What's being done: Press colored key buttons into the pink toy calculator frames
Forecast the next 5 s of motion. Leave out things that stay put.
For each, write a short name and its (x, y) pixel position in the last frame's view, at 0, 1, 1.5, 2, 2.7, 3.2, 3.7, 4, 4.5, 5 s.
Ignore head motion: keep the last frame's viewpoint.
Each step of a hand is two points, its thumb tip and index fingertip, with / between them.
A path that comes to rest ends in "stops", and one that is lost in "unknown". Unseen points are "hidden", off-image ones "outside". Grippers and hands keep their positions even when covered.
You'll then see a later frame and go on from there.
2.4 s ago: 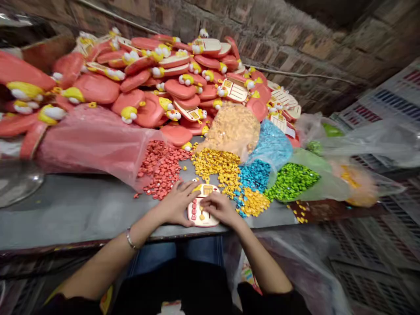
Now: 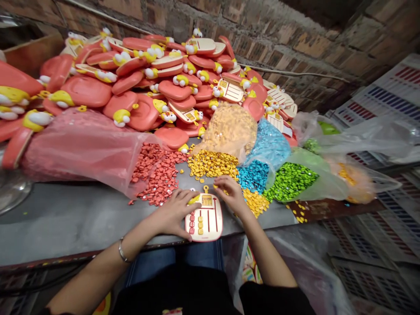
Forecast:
pink toy calculator frame: (203, 217) (203, 218) (205, 216) (203, 211) (202, 210) stops
yellow key button: (215, 186) (201, 209) hidden hidden (198, 206) stops
blue key button: hidden hidden hidden (218, 191) (208, 209) (208, 220) stops
blue key button: hidden hidden hidden hidden hidden hidden (240, 188) (212, 191) (207, 209) (207, 215)
left hand: (193, 240)/(201, 209) (191, 241)/(203, 204) (194, 237)/(209, 214) (193, 236)/(205, 203) (194, 234)/(201, 203) stops
right hand: (216, 187)/(214, 185) (205, 211)/(202, 216) (234, 195)/(231, 197) (217, 193)/(212, 192) (205, 209)/(204, 211) (241, 187)/(236, 187) (238, 189)/(236, 189) (212, 190)/(209, 192) (204, 208)/(204, 208) (237, 194)/(231, 195)

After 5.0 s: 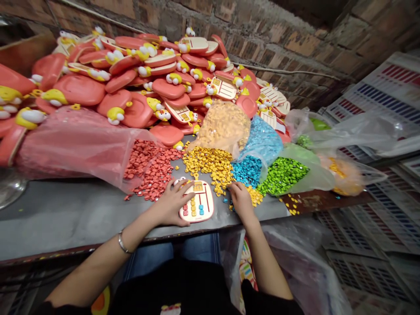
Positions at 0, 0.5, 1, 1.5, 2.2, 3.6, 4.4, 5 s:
blue key button: hidden (206, 185) (200, 200) stops
green key button: hidden hidden hidden hidden hidden (229, 181) (203, 184) (203, 191)
left hand: (188, 224)/(195, 197) (188, 224)/(196, 194) (188, 224)/(196, 194) (188, 224)/(195, 196) (188, 225)/(196, 195) (191, 219)/(199, 191) (190, 220)/(199, 191) (196, 220)/(206, 193)
right hand: (231, 188)/(225, 189) (205, 185)/(204, 189) (199, 201)/(200, 205) (228, 184)/(224, 184) (204, 192)/(201, 195) (229, 183)/(228, 180) (265, 182)/(263, 179) (265, 180)/(266, 183)

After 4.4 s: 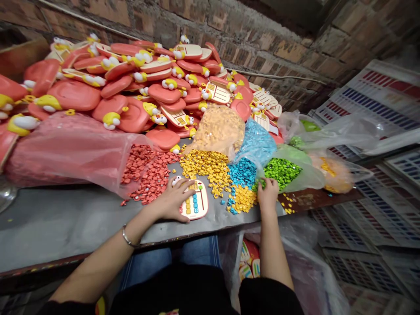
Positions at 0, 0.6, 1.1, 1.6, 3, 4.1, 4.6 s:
green key button: (200, 186) (200, 193) (202, 195) (202, 199) (205, 205) stops
green key button: hidden (262, 179) (199, 178) hidden (204, 201) stops
green key button: hidden hidden hidden hidden (254, 177) (203, 197) (203, 197)
green key button: hidden hidden hidden hidden hidden (262, 182) (205, 178)
left hand: (188, 223)/(196, 194) (194, 223)/(204, 195) (195, 219)/(200, 191) (194, 221)/(200, 191) (196, 224)/(204, 196) (193, 221)/(202, 194) (193, 220)/(203, 195)
right hand: (260, 182)/(259, 180) (260, 181)/(261, 183) (202, 181)/(198, 182) (202, 192)/(201, 194) (254, 180)/(251, 179) (261, 185)/(258, 183) (205, 181)/(203, 178)

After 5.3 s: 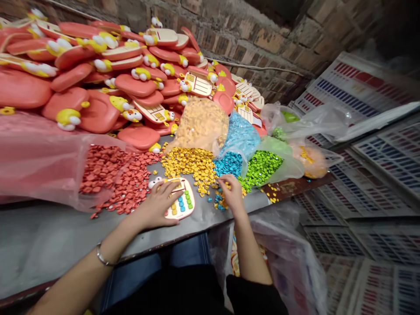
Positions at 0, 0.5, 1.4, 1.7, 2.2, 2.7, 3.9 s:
right hand: (218, 180)/(215, 182) (223, 180)/(220, 181) (208, 197)/(205, 199) (206, 204)/(201, 205) (203, 204)/(200, 207) (182, 182)/(182, 183) (182, 183)/(179, 178)

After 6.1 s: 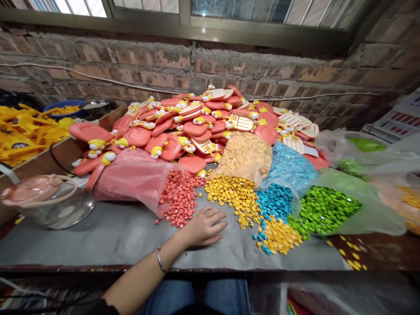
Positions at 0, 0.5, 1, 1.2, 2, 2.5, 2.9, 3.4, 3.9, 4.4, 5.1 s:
pink toy calculator frame: (204, 147) (204, 147) (213, 160) (229, 210) (220, 232) (221, 227) stops
red key button: hidden hidden hidden hidden hidden (225, 204) (231, 210) (209, 221) (208, 238) stops
red key button: hidden hidden hidden hidden hidden hidden hidden hidden hidden (218, 193) (224, 217)
left hand: (222, 236)/(226, 225) (217, 219)/(219, 214) (214, 216)/(217, 208) (213, 220)/(215, 210) (218, 243)/(216, 216) (216, 249)/(216, 207) (216, 247)/(215, 207) stops

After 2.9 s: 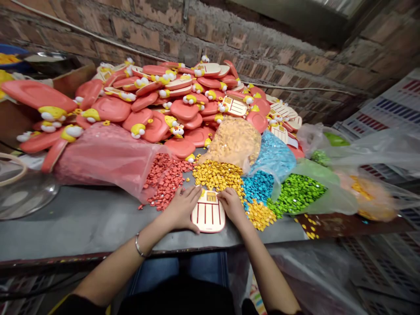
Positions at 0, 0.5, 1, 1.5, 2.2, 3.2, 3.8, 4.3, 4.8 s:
red key button: (218, 195) (197, 205) (195, 222) stops
red key button: hidden hidden hidden (207, 179) (211, 202) (195, 217) stops
red key button: hidden hidden hidden hidden hidden hidden (215, 183) (216, 198) (196, 204)
right hand: (219, 196)/(217, 202) (198, 204)/(196, 204) (191, 169)/(188, 168) (207, 182)/(205, 183) (213, 203)/(211, 207) (189, 164)/(188, 164) (217, 184)/(215, 185) (216, 200)/(214, 203) (199, 202)/(198, 206)

